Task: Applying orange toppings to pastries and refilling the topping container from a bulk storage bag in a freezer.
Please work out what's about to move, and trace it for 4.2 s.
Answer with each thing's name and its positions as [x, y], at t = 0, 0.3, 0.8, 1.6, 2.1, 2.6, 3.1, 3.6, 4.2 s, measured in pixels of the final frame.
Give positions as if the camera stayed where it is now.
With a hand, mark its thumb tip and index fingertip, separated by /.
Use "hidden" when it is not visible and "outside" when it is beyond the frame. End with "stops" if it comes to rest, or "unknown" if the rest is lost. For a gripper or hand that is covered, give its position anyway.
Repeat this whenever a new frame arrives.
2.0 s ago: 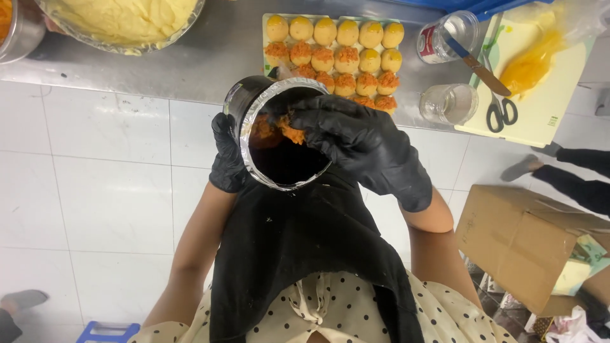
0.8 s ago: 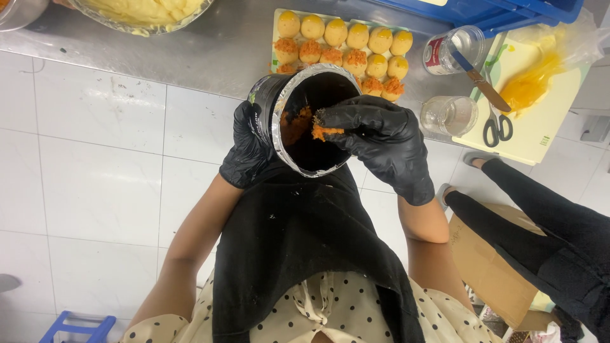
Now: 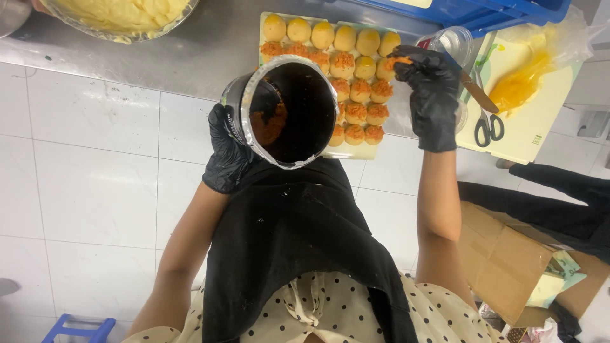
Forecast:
black plastic tub with foil rim: [281, 111] [270, 111] [263, 112] [262, 113] [258, 117] [258, 118] [266, 144] [274, 132] [284, 122]
clump of orange topping: [396, 63] [373, 60] hidden hidden [366, 60] stops
left hand: [212, 106]/[244, 88] [199, 111]/[234, 91] [194, 114]/[226, 96] [193, 116]/[226, 94] [190, 121]/[223, 99] [190, 122]/[222, 100] [198, 136]/[250, 101] [227, 136]/[249, 133] [228, 111]/[269, 91]
right hand: [403, 69]/[406, 52] [374, 65]/[375, 51] [374, 77]/[375, 56] [374, 62]/[367, 49] [380, 58]/[377, 44] [371, 57]/[374, 42] [331, 170]/[321, 154] [306, 148]/[300, 132] [327, 131]/[323, 112]

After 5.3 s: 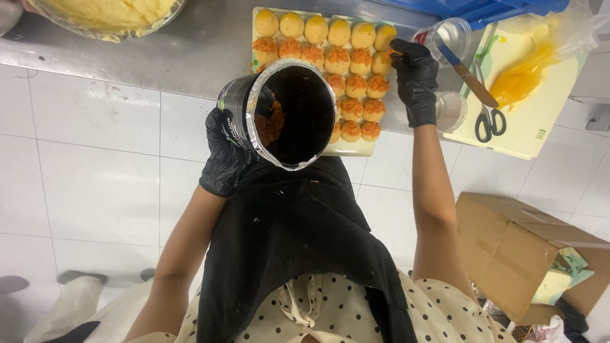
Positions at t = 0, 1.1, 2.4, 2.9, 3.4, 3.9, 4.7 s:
black plastic tub with foil rim: [279, 114] [269, 117] [265, 120] [261, 116] [261, 135] [274, 124] [243, 119]
clump of orange topping: [393, 52] [381, 58] [380, 58] [385, 58] stops
left hand: [212, 109]/[245, 95] [201, 119]/[234, 102] [196, 121]/[229, 102] [190, 120]/[223, 98] [186, 126]/[238, 95] [226, 132]/[247, 116] [188, 127]/[220, 105]
right hand: [396, 56]/[395, 44] [393, 62]/[391, 44] [389, 57]/[384, 44] [406, 63]/[406, 62] [370, 121]/[387, 106] [280, 143]/[273, 121] [263, 129]/[251, 106]

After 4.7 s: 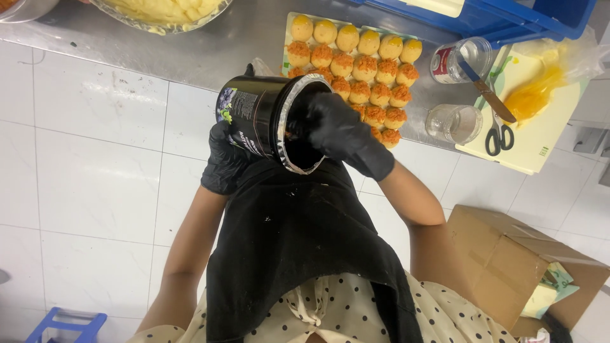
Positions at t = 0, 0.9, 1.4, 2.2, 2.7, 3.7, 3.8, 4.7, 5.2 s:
black plastic tub with foil rim: [274, 120] [272, 123] [265, 122] [259, 103] [236, 110] [232, 111] stops
clump of orange topping: hidden hidden hidden [335, 50] [310, 16] [304, 23] stops
left hand: [223, 123]/[251, 105] [219, 129]/[252, 98] [216, 131]/[241, 112] [198, 114]/[227, 94] [177, 133]/[199, 112] [173, 136]/[195, 117] stops
right hand: [302, 130]/[292, 107] [287, 138]/[285, 114] [285, 123]/[279, 106] [345, 56]/[342, 40] [312, 14]/[306, 8] [320, 31]/[308, 14] [316, 22]/[308, 11] [319, 14]/[317, 7] [341, 19]/[332, 16]

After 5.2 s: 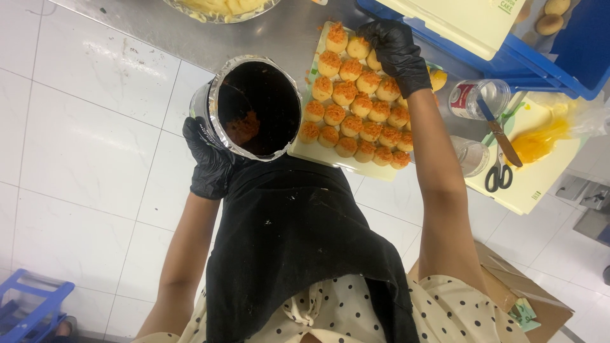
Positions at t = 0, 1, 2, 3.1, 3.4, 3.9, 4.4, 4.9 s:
black plastic tub with foil rim: [248, 108] [247, 109] [246, 109] [249, 112] [279, 135] [287, 138] [284, 122] [299, 116]
clump of orange topping: hidden hidden hidden hidden hidden hidden [308, 142] [325, 126]
left hand: [184, 122]/[208, 105] [183, 123]/[205, 107] [183, 124]/[204, 108] [184, 121]/[207, 101] [236, 136]/[260, 103] [243, 139]/[263, 129] [223, 115]/[265, 92] [238, 106]/[279, 86]
right hand: [371, 37]/[363, 32] [361, 32]/[360, 12] [364, 30]/[362, 10] [373, 48]/[375, 26] [288, 149]/[281, 133] [292, 139]/[289, 122] [317, 146]/[313, 128] [331, 136]/[324, 119]

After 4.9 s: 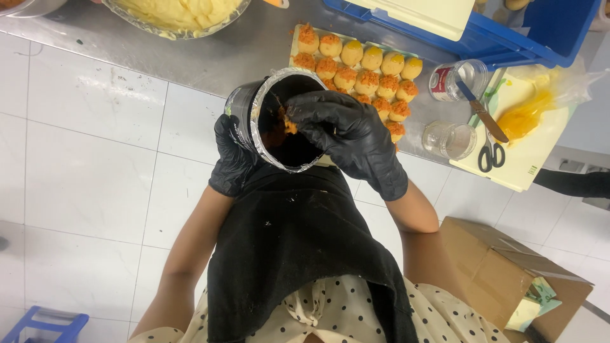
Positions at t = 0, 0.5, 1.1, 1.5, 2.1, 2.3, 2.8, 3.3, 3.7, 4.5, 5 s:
black plastic tub with foil rim: [278, 120] [262, 115] [252, 115] [249, 116] [251, 129] [248, 147] [275, 134] [276, 140] [267, 132] [278, 129] [276, 119]
clump of orange topping: [289, 124] [343, 38] [334, 39] stops
left hand: [215, 117]/[255, 94] [200, 123]/[221, 112] [189, 126]/[214, 109] [186, 128]/[212, 108] [183, 137]/[215, 116] [179, 148]/[226, 101] [248, 153]/[245, 137] [234, 147]/[248, 134] [215, 132]/[247, 111] [232, 137]/[251, 127] [229, 121]/[253, 107]
right hand: [303, 134]/[293, 118] [353, 35]/[348, 28] [349, 39]/[339, 28] [344, 40]/[337, 26] [340, 43]/[335, 32] [351, 112]/[345, 104] [298, 166]/[289, 148] [293, 141]/[285, 126] [299, 143]/[292, 128] [304, 142]/[302, 131] [311, 119]/[313, 111]

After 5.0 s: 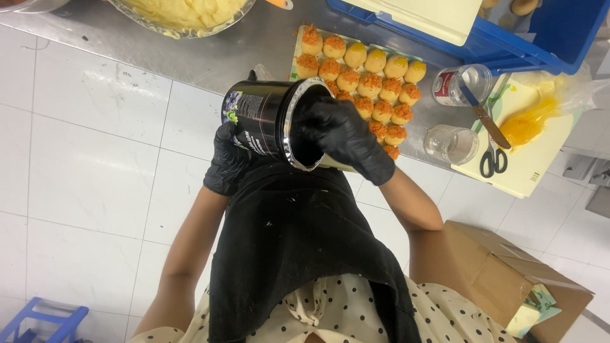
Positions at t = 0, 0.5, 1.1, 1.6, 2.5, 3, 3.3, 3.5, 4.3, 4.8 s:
black plastic tub with foil rim: [276, 121] [271, 109] [259, 115] [259, 115] [257, 116] [254, 117] [257, 116] [254, 116] stops
clump of orange topping: hidden [370, 51] [357, 47] [356, 47] [360, 46] [356, 50] [355, 52] [359, 47] stops
left hand: [230, 123]/[254, 108] [215, 117]/[238, 105] [203, 126]/[229, 113] [202, 127]/[229, 112] [198, 129]/[226, 111] [196, 132]/[222, 112] [198, 131]/[225, 112] [195, 131]/[221, 112] stops
right hand: [311, 123]/[313, 115] [378, 55]/[377, 46] [368, 48]/[363, 42] [370, 58]/[360, 43] [370, 40]/[364, 29] [367, 47]/[368, 44] [360, 47]/[355, 40] [372, 42]/[364, 32] [367, 53]/[357, 38] [371, 41]/[364, 32]

